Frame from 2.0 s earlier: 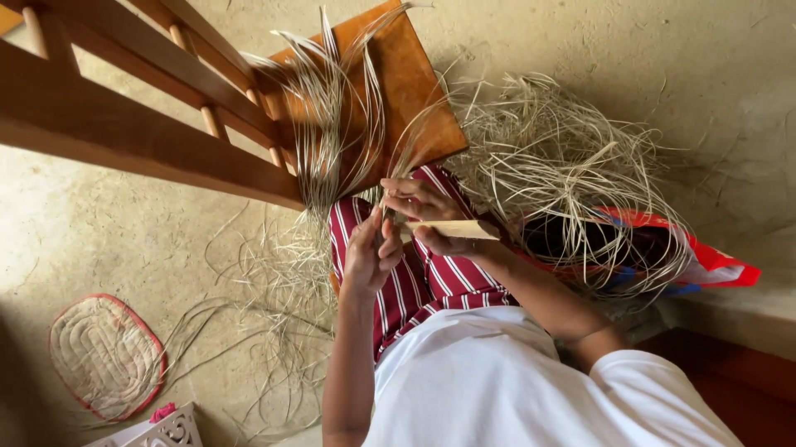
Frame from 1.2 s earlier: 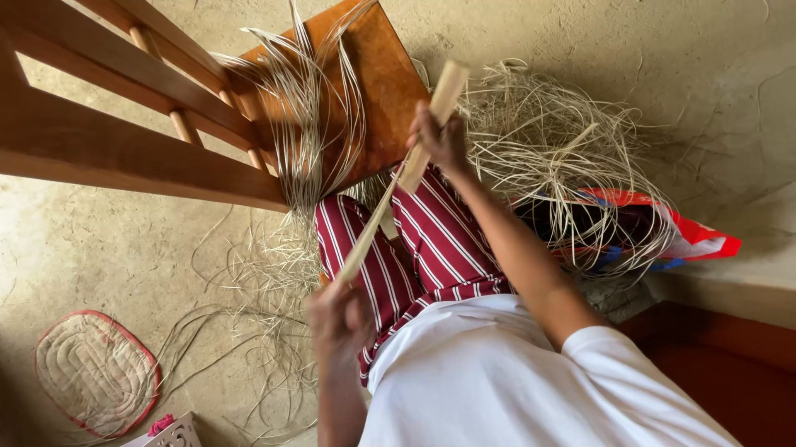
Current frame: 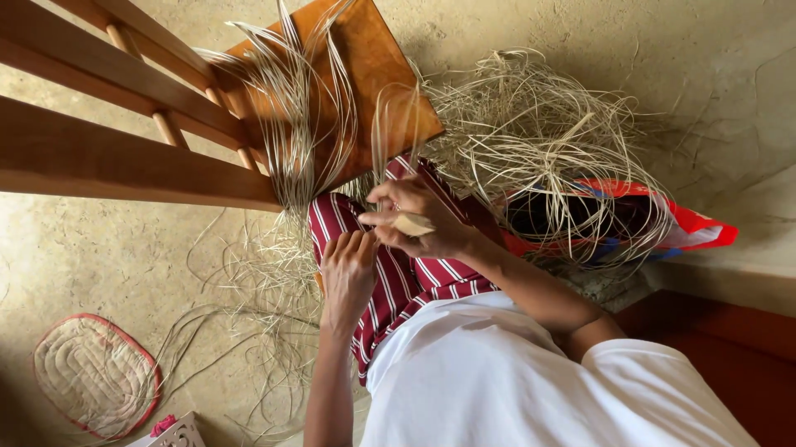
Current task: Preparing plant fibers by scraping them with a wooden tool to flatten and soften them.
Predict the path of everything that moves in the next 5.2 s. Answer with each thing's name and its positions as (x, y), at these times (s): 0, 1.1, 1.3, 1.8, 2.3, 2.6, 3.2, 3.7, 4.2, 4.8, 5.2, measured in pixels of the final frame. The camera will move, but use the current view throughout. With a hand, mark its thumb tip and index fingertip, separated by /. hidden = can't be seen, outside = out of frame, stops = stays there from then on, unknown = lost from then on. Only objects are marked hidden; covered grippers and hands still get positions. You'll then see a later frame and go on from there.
flat wooden scraper: (410, 225) (468, 133) (412, 166) (408, 163) (471, 87) (406, 212) (376, 152) (383, 164) (360, 210) (374, 226) (384, 236)
bunch of pale plant fibers: (377, 199) (356, 199) (334, 198) (356, 215) (359, 222) (362, 204) (357, 238) (329, 240) (327, 204) (322, 236) (345, 235)
left hand: (373, 243)/(375, 245) (173, 388)/(146, 388) (355, 221)/(369, 215) (388, 229)/(384, 249) (341, 246)/(349, 247) (360, 206)/(374, 218) (356, 257)/(365, 256) (308, 273)/(312, 279) (354, 236)/(356, 246) (308, 272)/(309, 283) (342, 239)/(350, 249)
right hand: (382, 231)/(364, 222) (459, 110)/(454, 130) (383, 163)/(409, 170) (383, 151)/(403, 167) (430, 94)/(440, 88) (369, 207)/(356, 199) (354, 135)/(362, 149) (357, 157)/(382, 186) (339, 197)/(351, 203) unknown

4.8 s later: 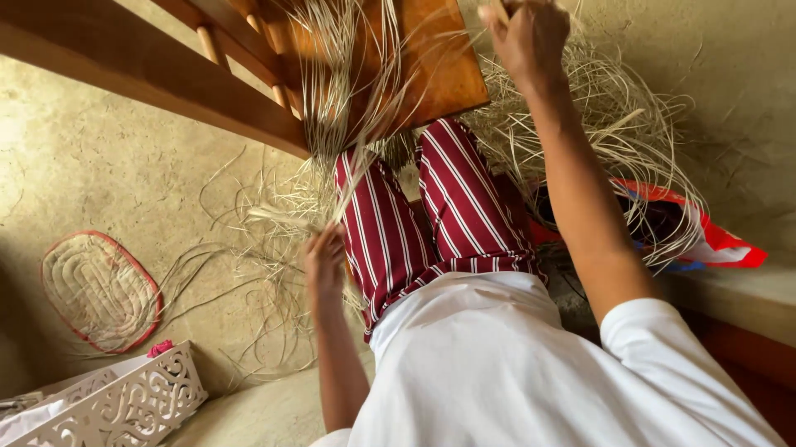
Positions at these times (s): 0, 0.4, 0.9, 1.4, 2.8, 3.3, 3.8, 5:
flat wooden scraper: (406, 190) (416, 202) (478, 80) (360, 185) (401, 155) (458, 95) (479, 92) hidden
bunch of pale plant fibers: (348, 192) (375, 194) (369, 206) (334, 199) (365, 167) (410, 209) (56, 389) (289, 106)
left hand: (329, 226)/(329, 238) (369, 198)/(376, 210) (298, 291)/(294, 297) (372, 212)/(368, 205) (402, 189)/(405, 184) (403, 235)/(407, 251) (91, 410)/(68, 428) (288, 104)/(285, 82)

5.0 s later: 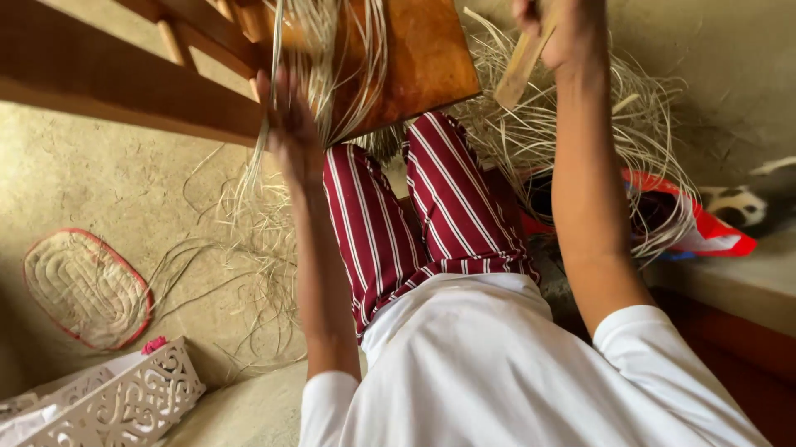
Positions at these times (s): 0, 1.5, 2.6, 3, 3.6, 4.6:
flat wooden scraper: hidden (586, 152) (494, 195) (515, 168) (463, 206) (473, 151)
bunch of pale plant fibers: hidden (552, 147) (481, 155) (427, 205) (409, 175) (448, 140)
left hand: (266, 104)/(262, 79) (543, 233)/(549, 189) (458, 279)/(471, 248) (367, 165)/(382, 169) (356, 136)/(370, 130) (447, 205)/(447, 219)

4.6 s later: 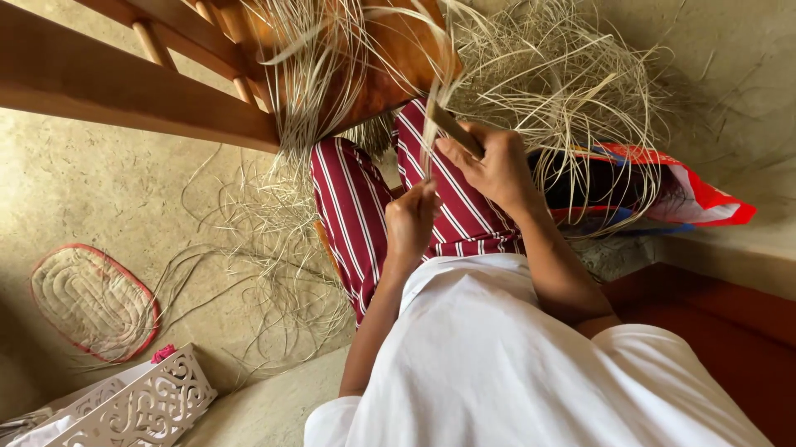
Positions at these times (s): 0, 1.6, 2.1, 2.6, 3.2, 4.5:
flat wooden scraper: (456, 133) (478, 149) (570, 84) outside (552, 82) (414, 164)
bunch of pale plant fibers: (432, 124) (373, 152) (360, 190) (351, 220) (480, 135) (379, 157)
left hand: (436, 190)/(437, 204) (246, 247)/(264, 234) (175, 318)/(176, 306) (408, 214)/(421, 208) (424, 207)/(432, 209) (388, 177)/(392, 181)
right hand: (444, 144)/(454, 148) (458, 134)/(442, 140) (548, 39)/(532, 60) outside (542, 57)/(521, 46) (382, 173)/(365, 162)

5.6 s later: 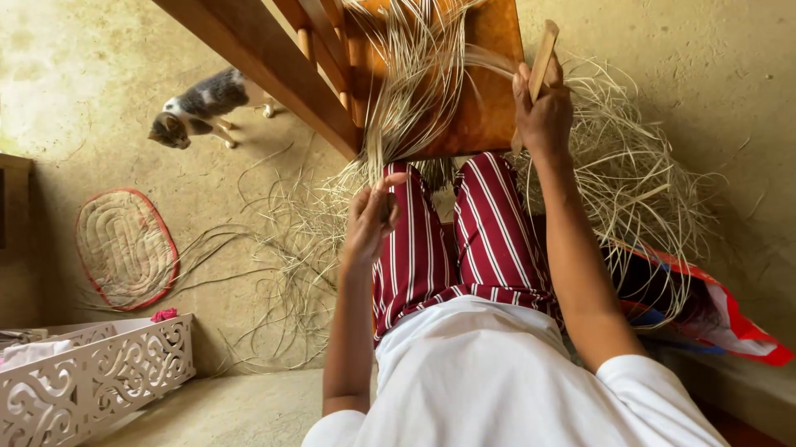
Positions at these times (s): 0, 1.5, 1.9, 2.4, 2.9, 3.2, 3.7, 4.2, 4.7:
flat wooden scraper: (536, 81) (515, 119) (448, 179) (444, 162) (535, 121) (462, 155) (539, 114) (443, 157) (529, 124)
bunch of pale plant fibers: (404, 99) (388, 159) (417, 179) (425, 202) (390, 173) (404, 148) (404, 200) (407, 158) (385, 184)
left hand: (381, 184)/(405, 181) (406, 199)/(416, 183) (419, 221)/(419, 226) (434, 212)/(426, 245) (208, 254)/(237, 218) (441, 181)/(442, 163) (354, 230)/(354, 240) (434, 185)/(435, 193) (309, 221)/(316, 227)
right hand: (519, 76)/(545, 54) (489, 111)/(497, 106) (421, 193)/(415, 187) (418, 201)/(419, 174) (521, 104)/(512, 132) (437, 146)/(457, 165) (515, 95)/(514, 130) (427, 159)/(442, 173) (512, 106)/(513, 134)

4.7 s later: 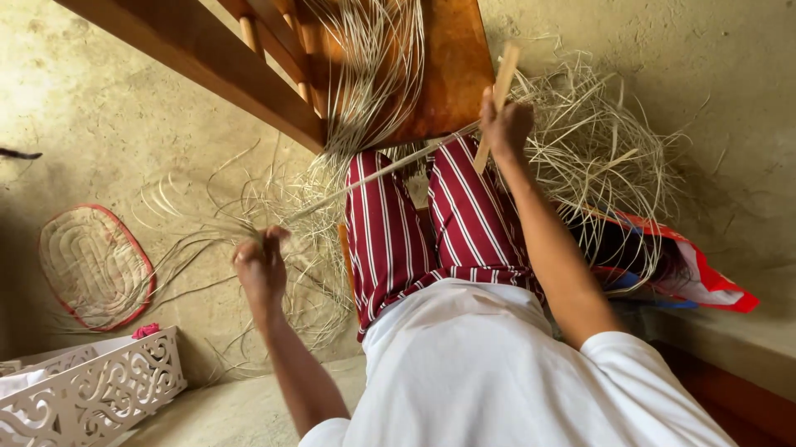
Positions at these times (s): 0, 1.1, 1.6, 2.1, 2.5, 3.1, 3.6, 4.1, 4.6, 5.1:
flat wooden scraper: (495, 109) (448, 138) (420, 159) (495, 123) (405, 161) (495, 122) (387, 196) (544, 109) (509, 116) (561, 197)
bunch of pale plant fibers: (354, 185) (351, 188) (375, 166) (356, 187) (381, 179) (106, 374) (341, 206) (349, 206) (383, 81) hidden
left hand: (279, 231)/(288, 236) (302, 213)/(306, 202) (407, 197)/(410, 211) (233, 260)/(236, 267) (408, 194)/(410, 186) (137, 350)/(132, 349) (355, 204)/(369, 170) (234, 283)/(238, 274) (370, 97)/(371, 92) (395, 153)/(403, 147)
right hand: (476, 93)/(480, 121) (428, 131)/(451, 144) (402, 151)/(412, 178) (484, 105)/(488, 132) (404, 159)/(420, 168) (486, 103)/(484, 125) (381, 215)/(380, 215) (523, 101)/(528, 103) (482, 110)/(480, 117) (553, 209)/(554, 217)

